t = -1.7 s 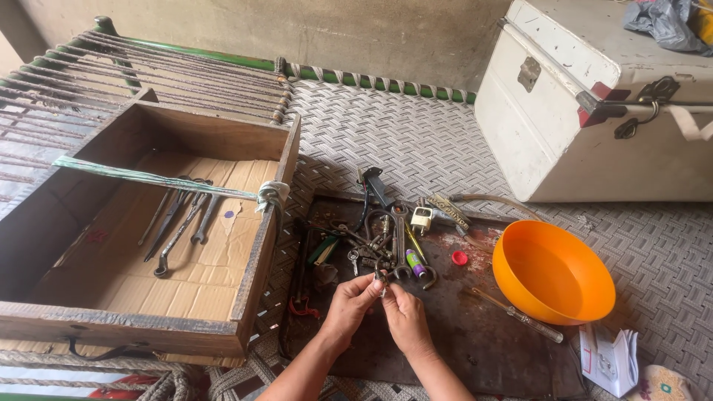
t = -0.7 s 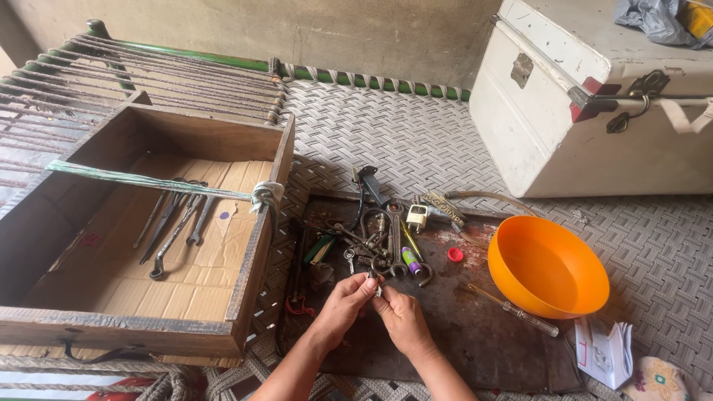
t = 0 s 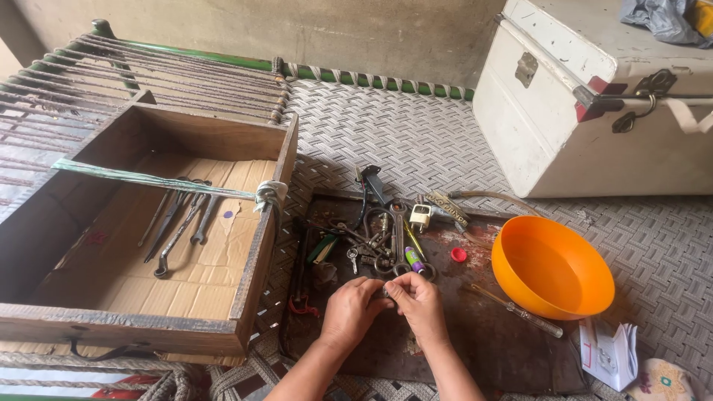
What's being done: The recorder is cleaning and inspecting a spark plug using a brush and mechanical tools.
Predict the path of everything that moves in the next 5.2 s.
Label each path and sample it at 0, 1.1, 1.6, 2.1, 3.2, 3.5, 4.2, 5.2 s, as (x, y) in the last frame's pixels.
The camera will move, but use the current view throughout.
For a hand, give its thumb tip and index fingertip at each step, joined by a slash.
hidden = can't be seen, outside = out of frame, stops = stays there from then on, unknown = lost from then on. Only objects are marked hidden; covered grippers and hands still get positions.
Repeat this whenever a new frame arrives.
left hand: (390, 304)/(381, 285) (374, 280)/(377, 297) (370, 277)/(375, 279) (370, 276)/(376, 281) (370, 280)/(371, 290) (384, 294)/(378, 291) (373, 285)/(374, 294) (376, 285)/(374, 290)

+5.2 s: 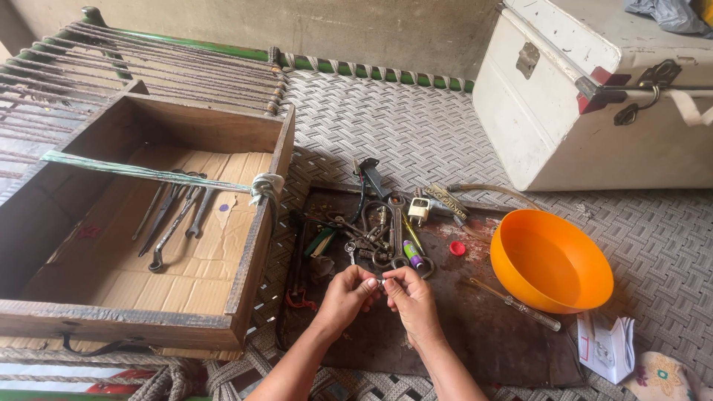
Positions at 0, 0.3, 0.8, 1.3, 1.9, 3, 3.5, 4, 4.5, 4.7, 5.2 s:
spark plug: (380, 283) (381, 279) (375, 283) (362, 271) (380, 278) (411, 277) (406, 279) (404, 279) (395, 269) (384, 272) (383, 274)
small grey cloth scrap: hidden hidden hidden hidden hidden (379, 284) (374, 275) (371, 273) (368, 270) (373, 272) (374, 271)
left hand: (375, 279)/(374, 284) (374, 277)/(373, 279) (370, 272)/(371, 277) (354, 264)/(359, 266) (371, 270)/(375, 275) (374, 277)/(378, 280) (366, 265)/(372, 270) (387, 284)/(393, 269) (364, 267)/(367, 263) (371, 269)/(376, 263) (377, 272)/(389, 276)
right hand: (386, 279)/(383, 278) (386, 279)/(384, 275) (380, 286)/(380, 278) (466, 263)/(400, 247) (384, 279)/(379, 276) (399, 276)/(398, 282) (390, 276)/(388, 280) (391, 278)/(391, 279) (394, 279)/(386, 268) (387, 277)/(379, 283) (384, 280)/(391, 284)

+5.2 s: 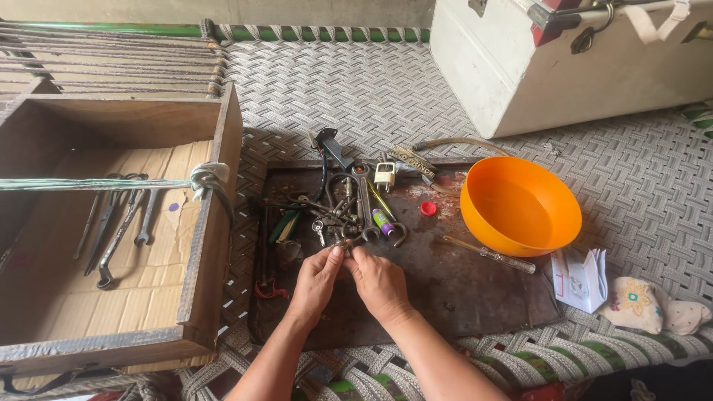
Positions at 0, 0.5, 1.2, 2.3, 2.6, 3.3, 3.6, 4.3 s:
spark plug: (346, 250) (346, 250) (346, 254) (346, 257) (350, 256) (361, 252) (365, 234) (338, 245)
left hand: (339, 249)/(355, 250) (341, 253)/(346, 247) (343, 253)/(341, 268) (340, 249)/(346, 268) (346, 253)/(348, 271) (351, 252)/(356, 269) (340, 249)/(347, 245) (327, 244)/(325, 237)
right hand: (347, 256)/(357, 259) (340, 263)/(354, 262) (351, 248)/(355, 256) (349, 256)/(348, 255) (352, 252)/(352, 251) (368, 240)/(367, 239) (384, 233)/(385, 233) (346, 256)/(344, 241)

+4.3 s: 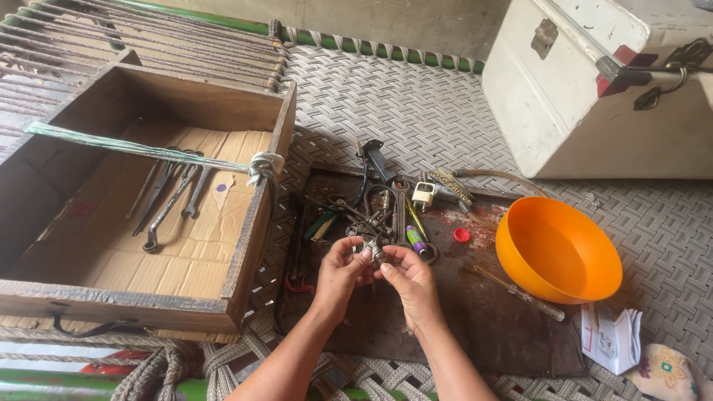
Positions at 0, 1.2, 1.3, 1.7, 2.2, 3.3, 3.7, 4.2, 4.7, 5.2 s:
left hand: (366, 250)/(364, 244) (367, 250)/(368, 259) (364, 249)/(365, 257) (370, 252)/(374, 260) stops
right hand: (383, 266)/(383, 250) (372, 275)/(373, 259) (370, 274)/(375, 259) (372, 271)/(376, 266) (366, 270)/(379, 271) (374, 264)/(386, 281) (370, 268)/(386, 271) (375, 264)/(391, 280) (371, 269)/(388, 269) (377, 263)/(387, 276)

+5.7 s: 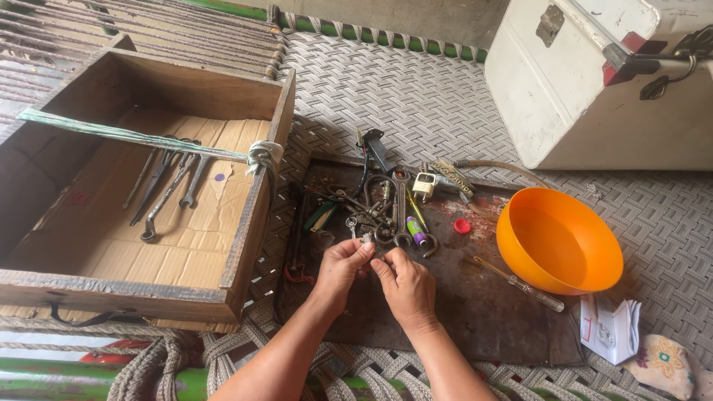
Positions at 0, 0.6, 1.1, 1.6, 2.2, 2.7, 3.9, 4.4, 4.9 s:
spark plug: (373, 252) (376, 256) (374, 253) (377, 256) (376, 254) (376, 252) (385, 251) (390, 251) (387, 241)
left hand: (371, 242)/(373, 254) (370, 241)/(371, 251) (372, 243)/(373, 254) (372, 242)/(373, 253) (370, 241)/(372, 252) (372, 243)/(375, 255) (371, 244)/(385, 242) (372, 244)/(384, 245) (371, 245)/(370, 228)
right hand: (373, 260)/(388, 263) (366, 263)/(385, 259) (375, 257)/(386, 264) (370, 261)/(386, 260) (373, 256)/(380, 262) (374, 257)/(383, 264) (401, 245)/(382, 266) stops

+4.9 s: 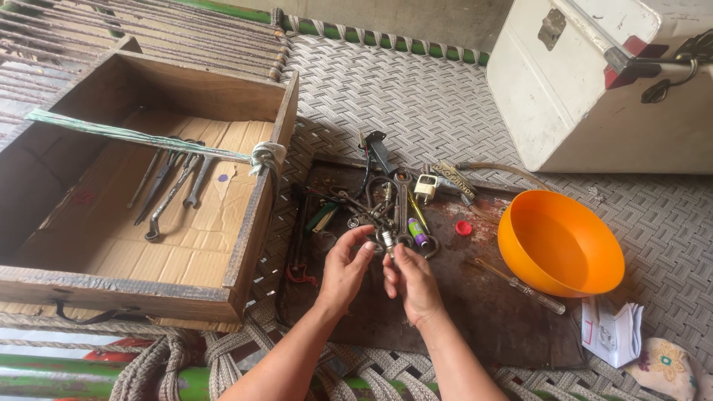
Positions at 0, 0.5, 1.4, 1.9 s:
spark plug: (388, 241) (381, 252) (386, 252) (381, 256)
left hand: (373, 245)/(371, 228) (370, 252)/(368, 235) (375, 257)/(382, 268) (378, 265)/(377, 261)
right hand: (405, 244)/(389, 262) (379, 259)/(390, 254) (390, 256)/(386, 250) (386, 259)/(383, 251)

